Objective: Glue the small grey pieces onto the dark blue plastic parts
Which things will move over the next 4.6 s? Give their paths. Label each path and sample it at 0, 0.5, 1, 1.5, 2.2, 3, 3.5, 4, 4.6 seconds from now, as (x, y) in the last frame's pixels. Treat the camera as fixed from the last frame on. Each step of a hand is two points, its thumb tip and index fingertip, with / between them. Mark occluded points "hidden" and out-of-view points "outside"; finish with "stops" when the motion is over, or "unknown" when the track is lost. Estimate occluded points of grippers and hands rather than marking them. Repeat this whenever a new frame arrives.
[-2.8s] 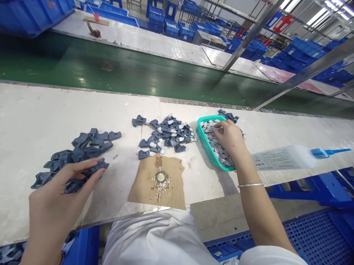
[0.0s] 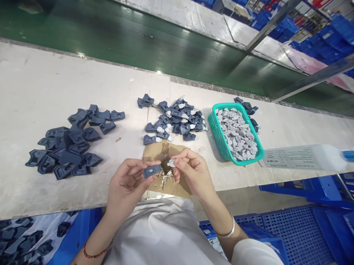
dark blue plastic part: (152, 171) (152, 174) (155, 173) (150, 177) (141, 134) (132, 128) stops
small grey piece: (171, 163) (164, 167) (164, 168) (160, 173) (153, 129) hidden hidden hidden hidden
dark blue plastic part: (107, 127) (107, 127) (107, 127) (107, 127) (107, 127) (106, 126) (104, 137) (141, 163) (149, 169)
small grey piece: hidden hidden hidden hidden hidden (235, 125) (200, 150) (167, 165) (169, 163)
left hand: (154, 175)/(145, 170) (157, 176)/(146, 174) (158, 180)/(150, 171) (155, 180)/(158, 176) (150, 138)/(148, 130) (111, 128)/(106, 122) (113, 141)/(106, 133) (149, 165)/(148, 158) (153, 172)/(156, 169)
right hand: (173, 161)/(173, 164) (165, 163)/(168, 169) (162, 167)/(164, 170) (161, 176)/(160, 180) (225, 131)/(218, 127) (237, 124)/(231, 120) (205, 147)/(201, 150) (169, 164)/(167, 169) (171, 160)/(171, 165)

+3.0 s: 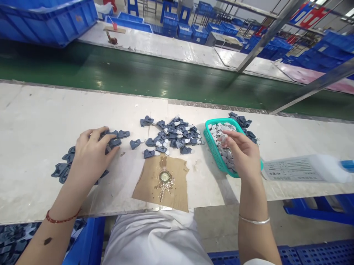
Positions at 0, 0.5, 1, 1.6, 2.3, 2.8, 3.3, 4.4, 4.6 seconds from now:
dark blue plastic part: (114, 143) (112, 152) (140, 174) (146, 179) (148, 180) (145, 183) (143, 183) hidden hidden
small grey piece: (225, 138) (190, 162) (163, 176) (165, 174) (155, 175) (153, 178) (153, 180) hidden hidden
left hand: (118, 145)/(115, 140) (118, 155)/(114, 149) (147, 175)/(147, 170) (150, 182)/(154, 180) (153, 184)/(156, 182) (150, 186)/(154, 187) (150, 184)/(154, 188) (108, 173)/(104, 170) (112, 174)/(104, 171)
right hand: (225, 137)/(221, 134) (193, 158)/(192, 162) (165, 176)/(164, 180) (166, 171)/(167, 176) (158, 170)/(160, 177) (153, 176)/(159, 184) (150, 178)/(156, 188) (228, 142)/(224, 138) (219, 140)/(216, 136)

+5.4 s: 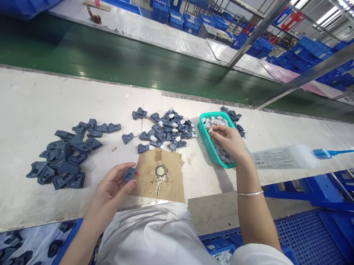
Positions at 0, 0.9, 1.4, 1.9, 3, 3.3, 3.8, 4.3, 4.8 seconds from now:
dark blue plastic part: (130, 174) (141, 174) (135, 173) (137, 173) (144, 179) (142, 179) (143, 181) (143, 181) (161, 135)
small grey piece: (211, 130) (176, 158) (162, 168) (158, 171) (152, 173) (152, 174) (154, 177) (152, 178) (168, 131)
left hand: (137, 177)/(135, 166) (145, 180)/(145, 167) (140, 176)/(142, 168) (141, 177)/(133, 176) (147, 185)/(139, 188) (147, 182)/(149, 173) (147, 184)/(153, 180) (146, 184)/(151, 179) (97, 178)/(88, 164)
right hand: (209, 131)/(207, 131) (175, 162)/(172, 154) (163, 170)/(157, 168) (162, 173)/(154, 171) (150, 176)/(154, 171) (153, 178)/(153, 176) (153, 182)/(156, 183) (150, 181)/(154, 183) (167, 133)/(169, 140)

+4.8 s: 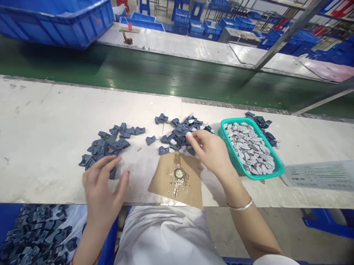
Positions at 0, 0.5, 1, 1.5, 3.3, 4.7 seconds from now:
dark blue plastic part: (111, 173) (107, 171) (120, 165) (145, 175) (149, 171) (160, 173)
small grey piece: hidden hidden hidden (224, 137) (188, 150) (178, 172)
left hand: (127, 171)/(122, 158) (118, 165)/(114, 160) (125, 166)/(126, 161) (149, 175)/(147, 172) (152, 176)/(150, 163) (164, 175)/(164, 175)
right hand: (187, 137)/(189, 143) (242, 140)/(239, 135) (229, 133)/(227, 132) (227, 137)/(222, 133) (192, 149)/(185, 148) (179, 171)/(182, 177)

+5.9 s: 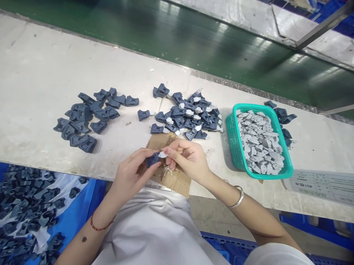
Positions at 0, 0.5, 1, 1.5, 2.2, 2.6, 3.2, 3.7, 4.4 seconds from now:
dark blue plastic part: (153, 159) (153, 159) (153, 162) (148, 161) (148, 162) (188, 120) hidden hidden hidden
small grey piece: (163, 155) (163, 155) (161, 158) (161, 158) (158, 159) (196, 122) hidden hidden hidden
dark blue plastic part: (87, 144) (87, 144) (87, 144) (87, 144) (87, 144) (94, 146) (103, 151) (113, 159) (146, 150)
left hand: (158, 163)/(159, 156) (157, 164)/(160, 157) (156, 165)/(160, 158) (153, 163)/(156, 161) (153, 163)/(157, 160) (113, 144)/(108, 132) (109, 153)/(111, 143) (120, 162)/(118, 151) (150, 156)/(150, 146)
right hand: (164, 149)/(166, 156) (163, 151)/(165, 159) (161, 155)/(163, 163) (161, 158)/(165, 163) (158, 158)/(166, 168) (198, 124)/(196, 130) (241, 129)/(234, 124) (239, 129)/(233, 125) (240, 131)/(234, 130)

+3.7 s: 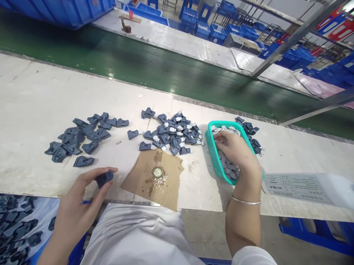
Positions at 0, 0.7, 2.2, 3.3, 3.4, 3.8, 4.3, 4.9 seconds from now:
dark blue plastic part: (104, 178) (134, 168) (134, 169) (139, 173) (139, 173) (139, 174) (137, 176) (137, 178)
left hand: (110, 180)/(109, 170) (139, 172)/(139, 162) (139, 172)/(142, 165) (144, 177)/(148, 171) (144, 178)/(149, 171) (144, 178)/(148, 171) (143, 177)/(147, 172) (141, 180)/(146, 174)
right hand: (217, 143)/(211, 139) (219, 144)/(214, 143) (156, 174)/(151, 174) (151, 172)/(152, 171) (151, 173)/(152, 173) (151, 172)/(151, 174) (148, 173)/(147, 175) (145, 176)/(152, 181)

